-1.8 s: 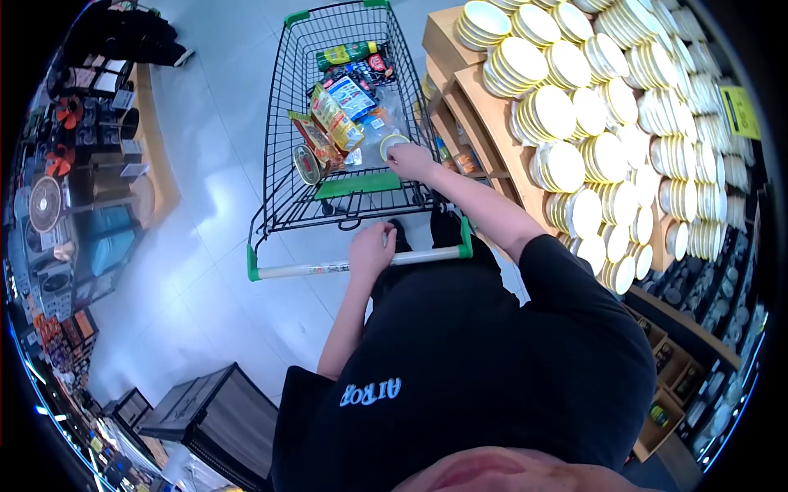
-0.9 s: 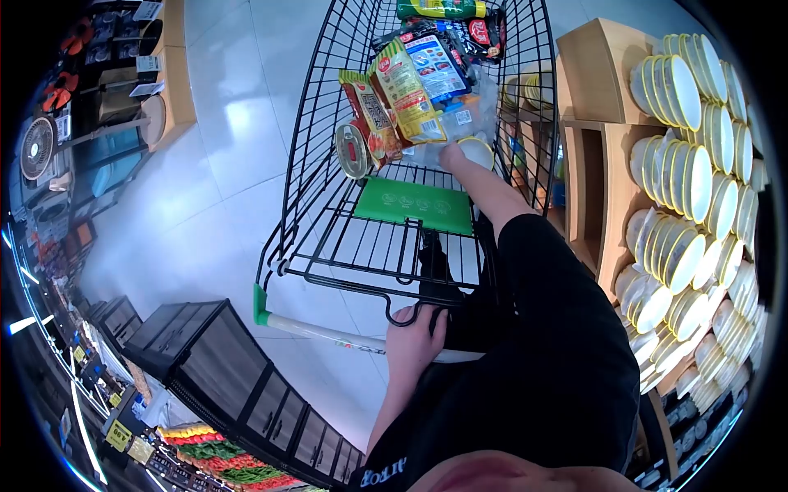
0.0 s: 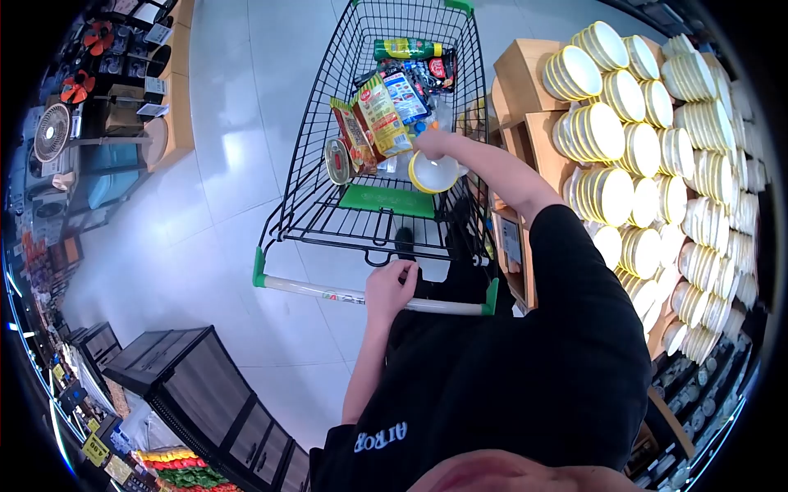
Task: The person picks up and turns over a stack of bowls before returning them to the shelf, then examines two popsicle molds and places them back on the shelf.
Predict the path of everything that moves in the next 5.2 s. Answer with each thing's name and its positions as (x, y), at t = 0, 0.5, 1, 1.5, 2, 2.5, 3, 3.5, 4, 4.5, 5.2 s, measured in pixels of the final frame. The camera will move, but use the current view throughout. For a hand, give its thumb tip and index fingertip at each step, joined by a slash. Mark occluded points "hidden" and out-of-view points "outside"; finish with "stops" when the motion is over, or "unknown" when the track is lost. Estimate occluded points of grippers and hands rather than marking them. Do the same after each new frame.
stack of white bowls with yellow rims: (433, 170) (451, 278) (504, 377) (535, 429) (544, 455) (552, 469) (567, 467) (572, 467) (572, 467) (559, 482) (560, 469)
left hand: (414, 268)/(411, 269) (449, 327)/(416, 251) (483, 400)/(515, 336) (510, 431)/(534, 379) (543, 452)/(553, 424) (539, 484)/(557, 444) (547, 484)/(578, 440) (537, 483)/(586, 440) (542, 490)/(594, 438) unknown
right hand: (429, 155)/(417, 154) (461, 279)/(454, 259) (522, 379)/(506, 377) (555, 454)/(576, 425) (546, 468)/(557, 463) (560, 479)/(571, 462) outside/(595, 453) (578, 486)/(595, 458) (569, 489)/(592, 455) (527, 491)/(567, 483) (532, 481)/(566, 468)

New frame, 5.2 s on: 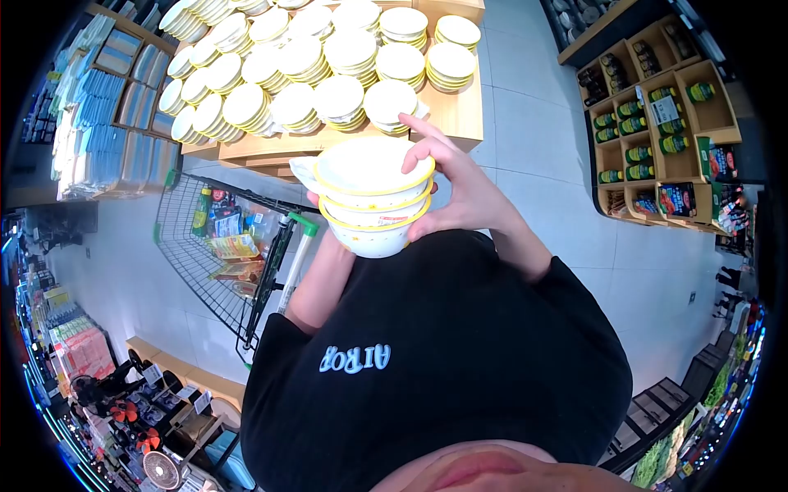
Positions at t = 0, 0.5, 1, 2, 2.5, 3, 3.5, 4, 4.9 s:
stack of white bowls with yellow rims: (373, 194) (405, 183) (458, 153) (447, 107) stops
right hand: (410, 241)/(408, 173) (423, 228)/(443, 185) (450, 183)/(477, 167) (459, 130)/(466, 106) (458, 125)/(471, 108) (479, 131)/(493, 110) (376, 198)/(390, 192) (292, 220)/(298, 213) (300, 208)/(312, 201)

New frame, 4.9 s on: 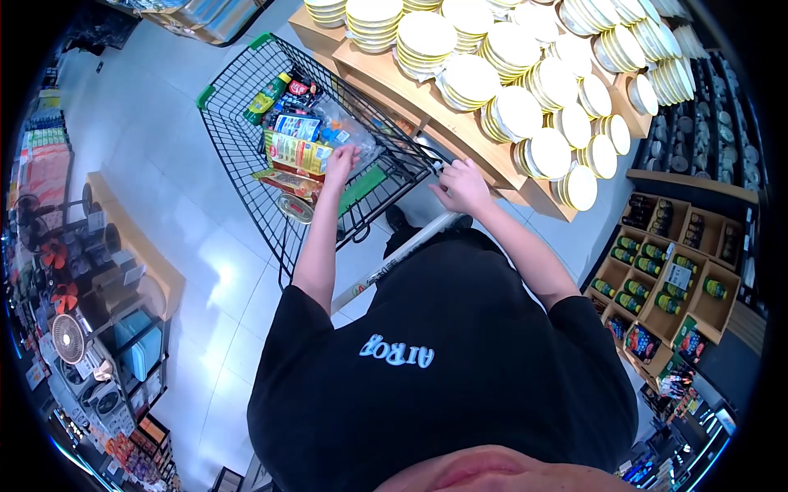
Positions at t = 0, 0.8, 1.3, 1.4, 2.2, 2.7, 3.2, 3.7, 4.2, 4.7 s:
clear popsicle mold with green, blue and orange handles: (340, 135) (340, 135) (340, 139) (338, 145) (365, 168) (374, 174) (380, 172) (356, 174) (346, 179) (344, 176)
black wire shopping cart with green trim: (320, 166) (317, 143) (310, 152) stops
left hand: (351, 146)/(356, 147) (341, 149)/(336, 159) (338, 145)/(338, 156) (337, 147)/(338, 155) (349, 191)/(336, 187) (359, 196)/(347, 196) (366, 192)/(357, 193) (359, 191)/(360, 193) (346, 192)/(345, 191) (346, 193)/(342, 190)
right hand: (435, 188)/(451, 191) (429, 178)/(439, 178) (427, 176)/(435, 178) (425, 175)/(435, 178) (401, 158)/(398, 141) (395, 159)/(386, 153) (407, 157)/(398, 153) (383, 169)/(387, 147) (372, 179)/(383, 156) (374, 179)/(382, 153)

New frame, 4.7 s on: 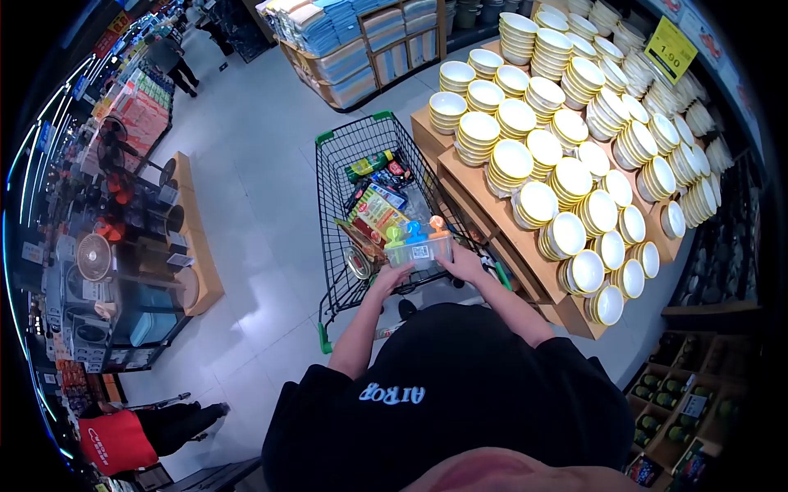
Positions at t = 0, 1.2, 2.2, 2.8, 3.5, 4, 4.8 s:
clear popsicle mold with green, blue and orange handles: (417, 246) (421, 241) (422, 241) (424, 239) (454, 235) (460, 232) (420, 231)
left hand: (412, 264)/(408, 262) (399, 253)/(402, 252) (398, 254)/(401, 251) (400, 255)/(402, 251) (419, 257)/(414, 245) (423, 257)/(421, 241) (430, 254)/(400, 234)
right hand: (438, 259)/(450, 241) (450, 249)/(452, 237) (453, 248)/(452, 236) (459, 243)/(456, 231) (504, 248)/(497, 227) (510, 245)/(502, 225) (470, 261)/(461, 235)

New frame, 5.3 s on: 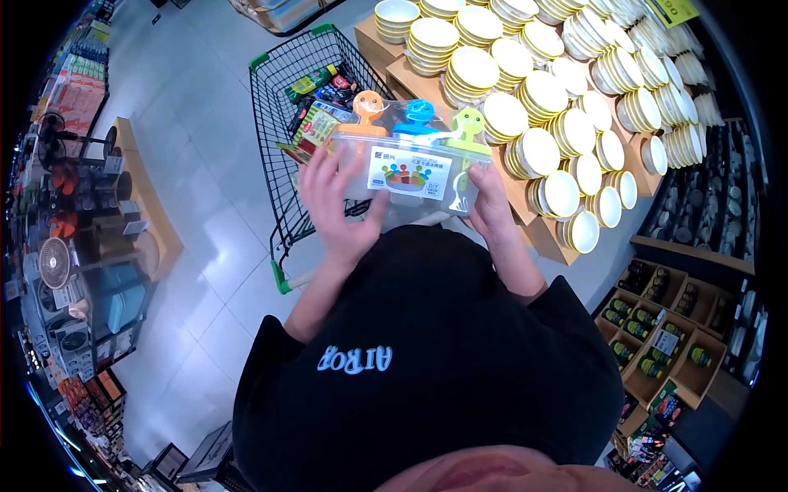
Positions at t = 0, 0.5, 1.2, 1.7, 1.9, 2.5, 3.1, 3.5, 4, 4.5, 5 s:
clear popsicle mold with green, blue and orange handles: (412, 164) (423, 173) (376, 171) (411, 182) (413, 189) (412, 186) (412, 182) (418, 186) (400, 189) (408, 195) (413, 197)
left hand: (383, 189)/(361, 159) (373, 193)/(364, 160) (386, 201)/(354, 171) (371, 198)/(324, 154) (377, 208)/(354, 171) (398, 234)/(357, 171) (388, 220)/(352, 164) (381, 218)/(349, 161) (369, 209)/(336, 157) (381, 211)/(354, 161) (381, 211)/(369, 179)
right hand: (467, 167)/(456, 139) (485, 176)/(471, 145) (435, 193)/(429, 149) (477, 182)/(454, 146) (480, 186)/(457, 148) (475, 174)/(450, 145) (477, 175)/(452, 146) (480, 185)/(458, 148) (448, 225)/(446, 153) (440, 226)/(447, 166) (442, 216)/(453, 185)

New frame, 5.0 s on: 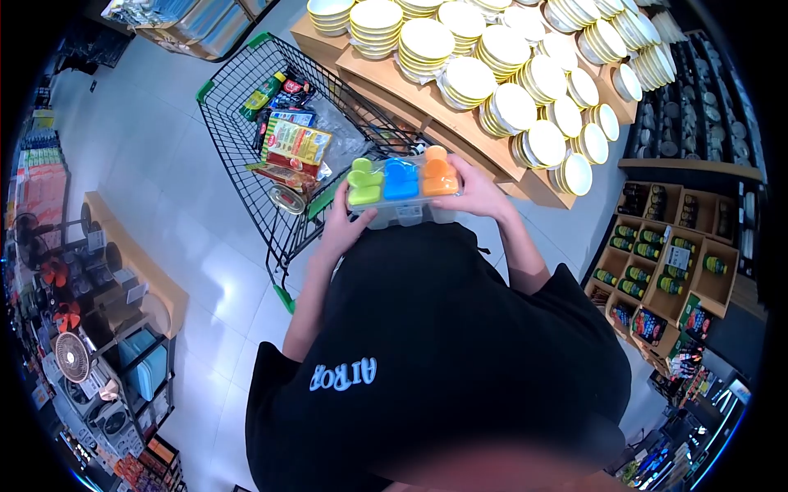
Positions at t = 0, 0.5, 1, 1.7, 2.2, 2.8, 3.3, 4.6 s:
clear popsicle mold with green, blue and orange handles: (403, 189) (479, 202) (440, 174) (451, 169) (470, 166) (446, 149) (440, 166) hidden
black wire shopping cart with green trim: (305, 157) (296, 162) (287, 166) (278, 163) (278, 160) (277, 168) (263, 193) hidden
left hand: (374, 212)/(352, 182) (331, 210)/(330, 203) (305, 221)/(298, 220) (289, 227)/(282, 226) stops
right hand: (438, 201)/(439, 166) (489, 197)/(505, 198) (451, 179)/(450, 185) (453, 180)/(445, 183) (472, 170)/(467, 171) (449, 151)/(447, 156) (451, 176)/(447, 187) unknown

